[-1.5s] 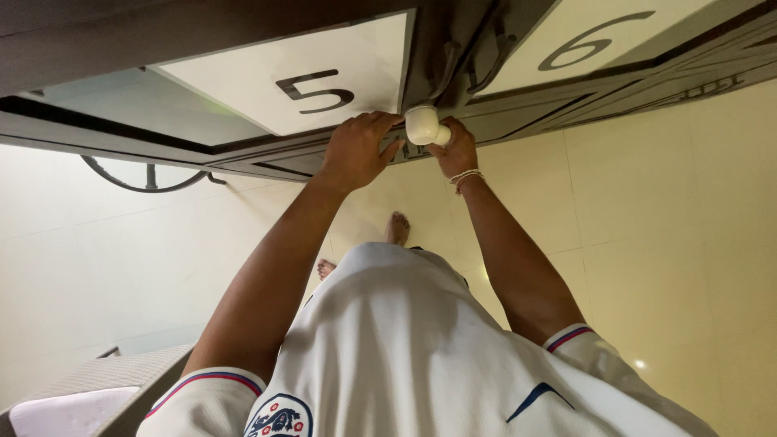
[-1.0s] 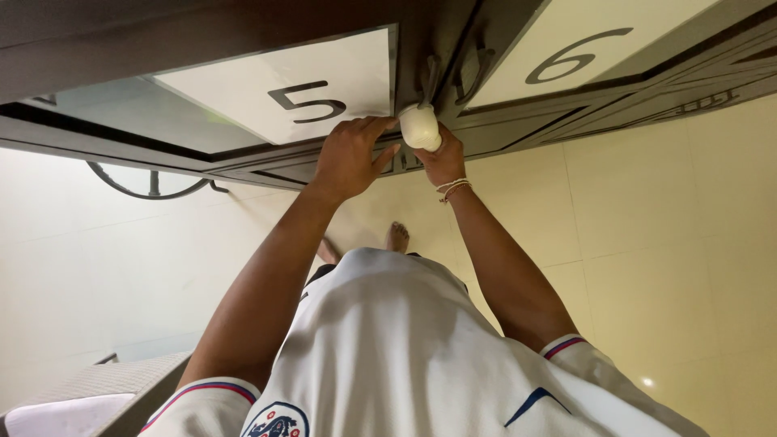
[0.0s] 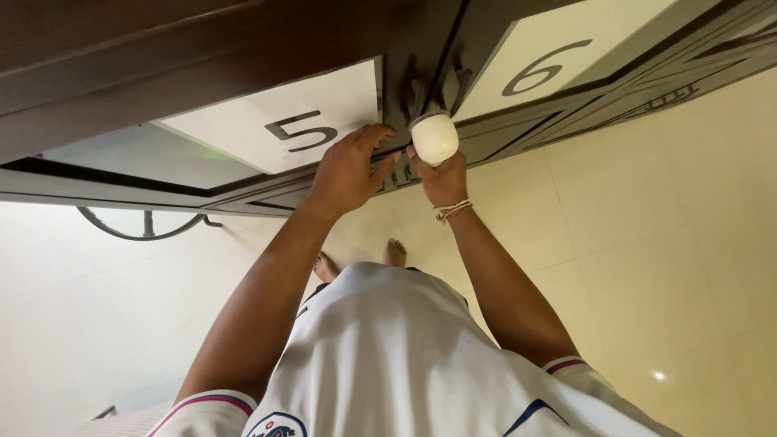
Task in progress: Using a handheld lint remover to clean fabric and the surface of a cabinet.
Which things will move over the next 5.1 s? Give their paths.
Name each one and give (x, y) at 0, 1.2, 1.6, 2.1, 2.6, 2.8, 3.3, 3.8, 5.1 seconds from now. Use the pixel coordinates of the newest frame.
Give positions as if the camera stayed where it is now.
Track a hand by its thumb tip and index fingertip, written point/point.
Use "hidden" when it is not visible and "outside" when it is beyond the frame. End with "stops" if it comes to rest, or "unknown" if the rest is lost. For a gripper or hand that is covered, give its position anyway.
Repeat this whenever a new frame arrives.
white handheld lint remover: (435, 140) (459, 25) (459, 11) (440, 24) (376, 59) (399, 49) (412, 41) (419, 31) (434, 56)
left hand: (397, 157)/(392, 133) (391, 168)/(384, 151) (389, 169)/(382, 150) (382, 180)/(381, 155) (375, 136)/(369, 118) (365, 128)/(351, 112) (360, 113)/(343, 76) (365, 88)/outside (365, 49)/outside
right hand: (410, 149)/(415, 142) (420, 62)/(449, 38) (415, 52)/(465, 19) (404, 55)/(442, 34) (375, 96)/(409, 58) (390, 86)/(427, 48) (403, 80)/(445, 42) (399, 64)/(440, 35) (410, 84)/(455, 46)

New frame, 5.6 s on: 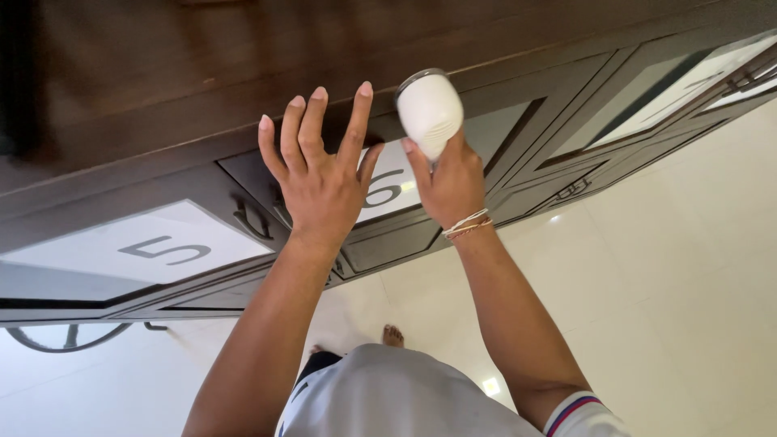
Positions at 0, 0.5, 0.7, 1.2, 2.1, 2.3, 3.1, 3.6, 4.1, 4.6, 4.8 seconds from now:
white handheld lint remover: (430, 114) (448, 123) (434, 132) (421, 148) (379, 151) (393, 134) (400, 149) (411, 122) (434, 110) (443, 116) (446, 95)
left hand: (378, 142)/(364, 98) (381, 140)/(374, 99) (381, 136)/(371, 92) (361, 150)/(331, 105) (323, 156)/(322, 97) (335, 158)/(333, 98) (337, 148)/(333, 96) (337, 154)/(329, 97) (334, 152)/(336, 102) (325, 142)/(361, 94) (341, 146)/(353, 96)
right hand: (407, 141)/(442, 111) (425, 145)/(462, 122) (415, 155)/(451, 125) (410, 172)/(444, 142) (378, 179)/(404, 153) (381, 160)/(413, 132) (395, 176)/(421, 149) (388, 147)/(425, 118) (403, 137)/(437, 115) (414, 140)/(442, 124) (414, 123)/(442, 100)

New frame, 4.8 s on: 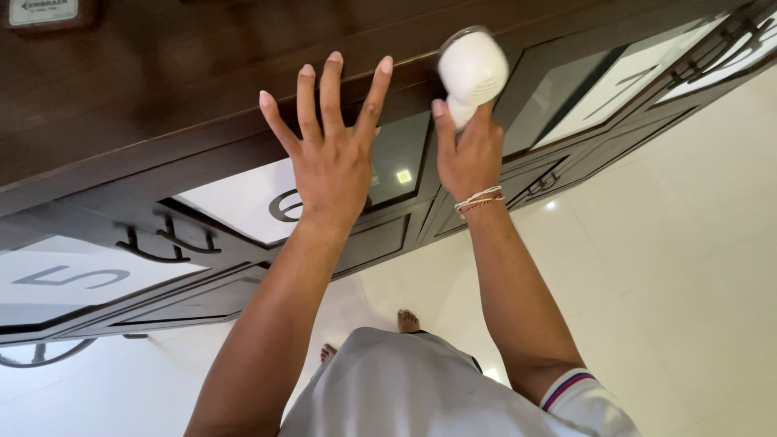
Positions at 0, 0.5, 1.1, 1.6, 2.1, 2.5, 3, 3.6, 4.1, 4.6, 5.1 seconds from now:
white handheld lint remover: (471, 76) (489, 85) (468, 110) (468, 124) (456, 140) (456, 147) (448, 167) (448, 202) (445, 218) (433, 229) (420, 236)
left hand: (365, 124)/(384, 71) (364, 126)/(381, 72) (361, 132)/(376, 75) (362, 128)/(379, 73) (365, 129)/(382, 68) (377, 137)/(384, 87) (411, 251)/(409, 225) (414, 296)/(411, 272) (414, 308)/(411, 284) (410, 319)/(406, 295) (399, 293)/(389, 264)
right hand: (439, 103)/(465, 82) (453, 107)/(476, 98) (437, 129)/(456, 120) (438, 140)/(451, 135) (431, 156)/(444, 156) (431, 162)/(446, 157) (425, 181)/(438, 180) (428, 214)/(441, 209) (426, 227)/(431, 227) (412, 235)/(416, 237) (400, 239)/(400, 241)

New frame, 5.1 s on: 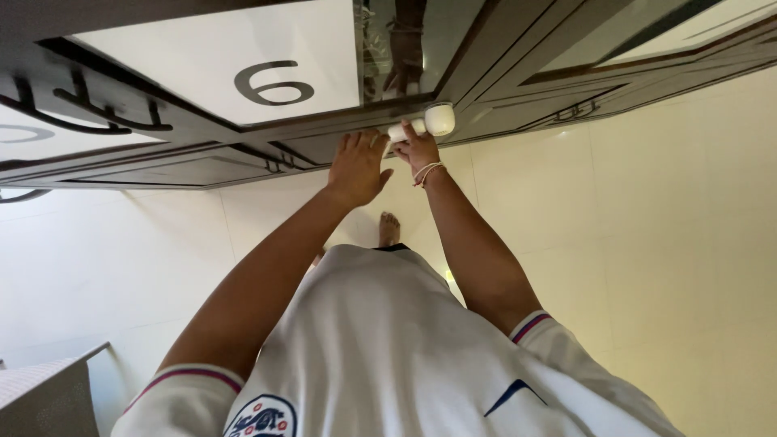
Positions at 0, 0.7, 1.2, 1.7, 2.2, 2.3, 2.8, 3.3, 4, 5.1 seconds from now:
white handheld lint remover: (426, 124) (420, 137) (417, 136) (416, 134) (406, 129) (408, 128) (399, 130) (399, 133) (396, 132) (387, 135)
left hand: (389, 173)/(386, 138) (395, 159)/(391, 135) (402, 147)/(388, 142) (393, 140)/(388, 140) (382, 134)/(377, 139) (383, 133)/(378, 137) (374, 132)/(368, 136) (373, 133)/(368, 138) (369, 133)/(364, 135) (362, 134)/(355, 135)
right hand: (403, 121)/(403, 127) (407, 137)/(403, 142) (434, 129)/(429, 131) (431, 127)/(430, 130) (421, 122)/(421, 124) (424, 122)/(424, 124) (414, 122)/(412, 123) (413, 125)/(409, 126) (410, 124)/(406, 128) (401, 127)/(394, 134)

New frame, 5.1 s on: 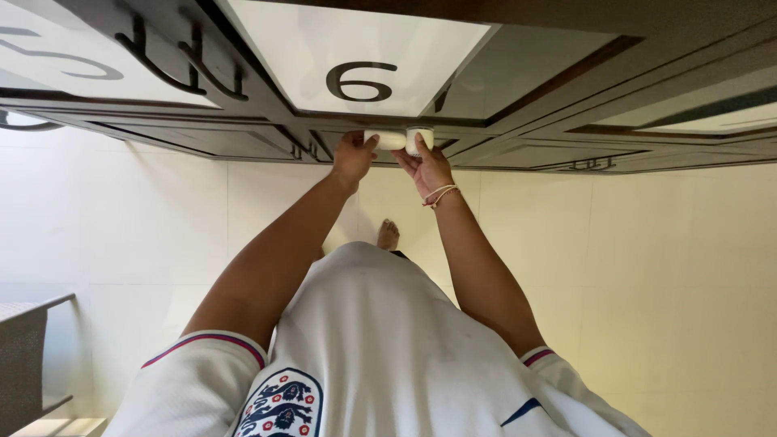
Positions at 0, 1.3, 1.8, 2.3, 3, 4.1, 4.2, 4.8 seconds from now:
white handheld lint remover: (403, 141) (385, 138) (381, 136) (371, 137) (370, 139) (347, 138) (344, 141) (331, 143)
left hand: (379, 136)/(371, 136) (359, 132)/(354, 130) (351, 129)/(347, 126) (344, 133)/(338, 129) (341, 133)/(335, 130) (318, 137)/(310, 130) (316, 137)/(310, 130) (302, 141)/(296, 133)
right hand: (418, 135)/(410, 140) (399, 133)/(393, 138) (396, 131)/(390, 134) (384, 133)/(378, 139) (383, 135)/(380, 140) (358, 135)/(357, 139) (354, 138)/(352, 141) (341, 142)/(340, 147)

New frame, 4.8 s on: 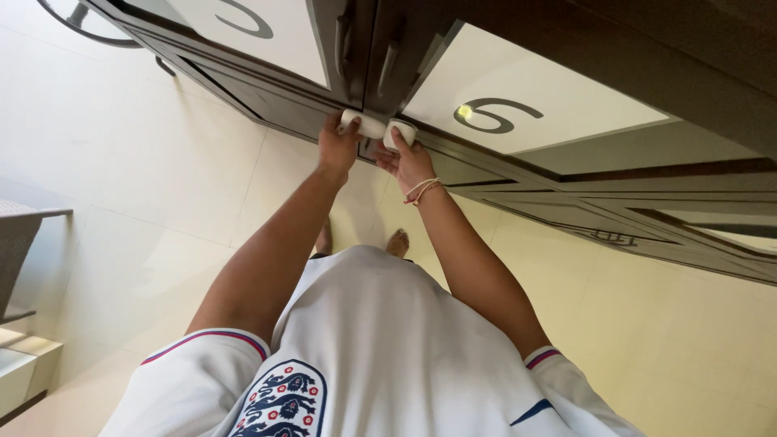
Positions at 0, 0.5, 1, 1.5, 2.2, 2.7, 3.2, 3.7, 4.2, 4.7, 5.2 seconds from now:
white handheld lint remover: (382, 129) (384, 131) (366, 122) (369, 121) (370, 116) (376, 108) (383, 98) (401, 100) (414, 93) (421, 81) (428, 70)
left hand: (358, 119)/(351, 112) (361, 124)/(357, 118) (341, 114)/(335, 110) (343, 113)/(341, 112) (342, 104)/(343, 104) (344, 98)/(352, 99) (348, 93)/(361, 98) (371, 103)/(387, 108) (399, 111)/(423, 108) (418, 115)/(437, 121) (409, 114)/(424, 116)
right hand: (395, 130)/(388, 136) (392, 131)/(386, 141) (372, 124)/(369, 132) (374, 121)/(372, 131) (378, 111)/(376, 117) (384, 104)/(380, 108) (384, 98)/(400, 103) (381, 108)/(416, 102) (383, 102)/(430, 90) (389, 89)/(444, 64) (399, 79)/(452, 53)

